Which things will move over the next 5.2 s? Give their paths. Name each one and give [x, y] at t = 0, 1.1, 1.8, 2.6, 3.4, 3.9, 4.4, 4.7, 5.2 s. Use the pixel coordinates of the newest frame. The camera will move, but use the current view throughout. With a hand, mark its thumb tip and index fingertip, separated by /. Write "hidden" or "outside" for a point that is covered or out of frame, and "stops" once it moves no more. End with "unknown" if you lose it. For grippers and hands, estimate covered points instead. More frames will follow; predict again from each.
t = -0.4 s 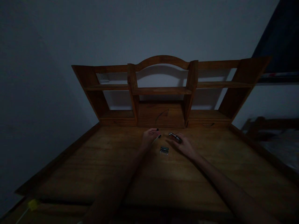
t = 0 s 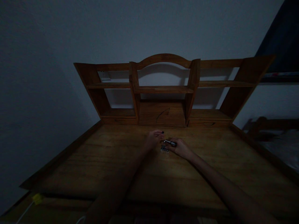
small metal ratchet driver with black handle: [170, 143] [169, 143] [167, 145] [168, 146] [169, 140] [172, 133] [170, 136] stops
right hand: [167, 147]/[166, 145] [166, 145]/[166, 145] [168, 147]/[165, 144] [169, 148]/[165, 145] [166, 145]/[167, 144] [172, 133]/[170, 136] [171, 136]/[170, 141] stops

